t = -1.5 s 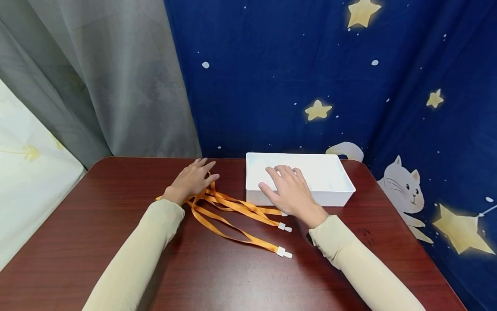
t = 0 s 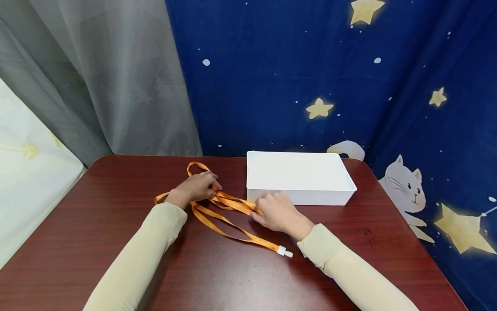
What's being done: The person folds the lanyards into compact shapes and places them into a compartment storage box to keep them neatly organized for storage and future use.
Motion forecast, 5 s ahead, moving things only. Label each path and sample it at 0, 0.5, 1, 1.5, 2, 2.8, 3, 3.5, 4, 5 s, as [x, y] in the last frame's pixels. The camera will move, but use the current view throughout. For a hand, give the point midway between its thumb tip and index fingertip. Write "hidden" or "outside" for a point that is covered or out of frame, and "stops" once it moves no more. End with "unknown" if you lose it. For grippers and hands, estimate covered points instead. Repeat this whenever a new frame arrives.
orange lanyard with white clip: [228, 197] [228, 197] [228, 199] [229, 199] [229, 199] [229, 197] [229, 197] [228, 196] [227, 192] [229, 180]
left hand: [212, 192] [215, 194] [220, 196] [220, 199] [222, 198] [223, 198] [222, 198] [221, 197] [219, 190] [221, 173]
right hand: [253, 215] [250, 218] [250, 217] [249, 214] [249, 214] [245, 216] [244, 217] [244, 217] [240, 215] [236, 209]

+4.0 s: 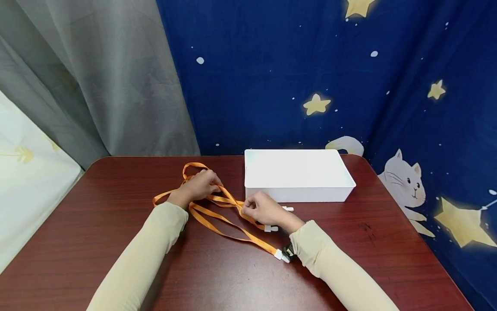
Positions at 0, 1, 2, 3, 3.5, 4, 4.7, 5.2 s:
orange lanyard with white clip: [224, 191] [226, 179] [230, 165] [237, 169] [236, 167] [237, 166] stops
left hand: [217, 190] [218, 172] [223, 149] [232, 145] [235, 143] [239, 143] [242, 144] [244, 143]
right hand: [238, 214] [233, 208] [225, 194] [228, 186] [226, 183] [226, 178] [229, 162] [225, 170]

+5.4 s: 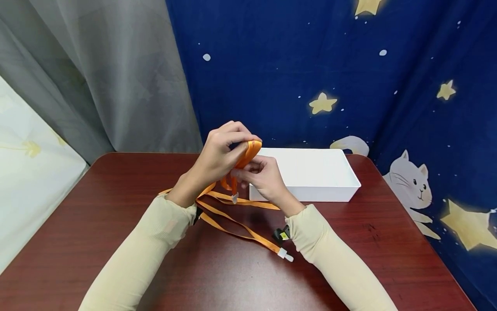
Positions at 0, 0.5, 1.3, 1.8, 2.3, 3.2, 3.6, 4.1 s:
orange lanyard with white clip: [244, 162] [241, 163] [240, 164] [242, 164] [247, 164] [254, 167] [257, 166] [261, 166]
left hand: [251, 142] [248, 140] [234, 131] [224, 131] [230, 138] [248, 155] [248, 157] [251, 169]
right hand: [229, 169] [228, 174] [234, 185] [237, 181] [244, 174] [256, 161] [258, 156] [262, 154]

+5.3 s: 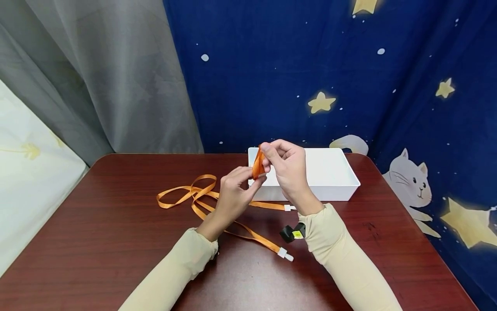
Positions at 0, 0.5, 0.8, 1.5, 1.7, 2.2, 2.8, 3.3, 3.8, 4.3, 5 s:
orange lanyard with white clip: [259, 164] [255, 161] [254, 158] [252, 161] [253, 160] [254, 160] [251, 162] [250, 167] [252, 175] [246, 163] [255, 159]
left hand: [261, 176] [253, 169] [252, 168] [250, 169] [250, 169] [249, 168] [251, 167] [248, 171] [249, 176] [244, 164] [250, 160]
right hand: [257, 149] [259, 154] [257, 154] [249, 170] [251, 175] [248, 181] [247, 184] [245, 187] [249, 192] [259, 168] [279, 168]

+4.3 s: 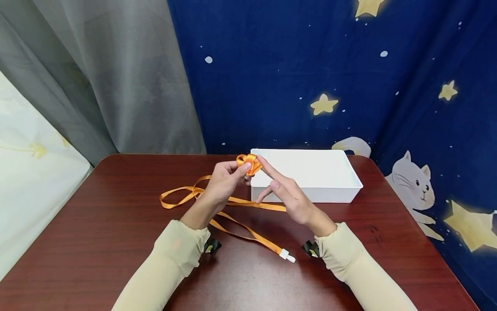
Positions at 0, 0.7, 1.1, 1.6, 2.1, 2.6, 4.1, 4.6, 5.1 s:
orange lanyard with white clip: [249, 164] [257, 160] [262, 164] [263, 170] [264, 175] stops
left hand: [247, 165] [253, 161] [257, 165] [259, 171] [260, 176] [261, 170] [228, 179] [224, 187] [222, 195]
right hand: [262, 168] [281, 169] [282, 174] [280, 177] [280, 178] [280, 178] [255, 189] [247, 195] [246, 199]

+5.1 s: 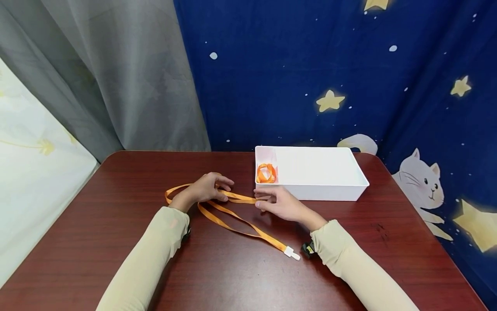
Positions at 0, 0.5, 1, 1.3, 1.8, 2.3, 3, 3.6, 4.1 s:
orange lanyard with white clip: [230, 196] [229, 198] [230, 201] [232, 197] [236, 193] [237, 190] [239, 188] [241, 179] [242, 184]
left hand: [226, 192] [224, 195] [224, 197] [226, 196] [230, 195] [231, 191] [234, 191] [237, 181] [242, 170]
right hand: [250, 197] [248, 200] [248, 204] [248, 206] [246, 202] [247, 201] [253, 199] [254, 193] [255, 185]

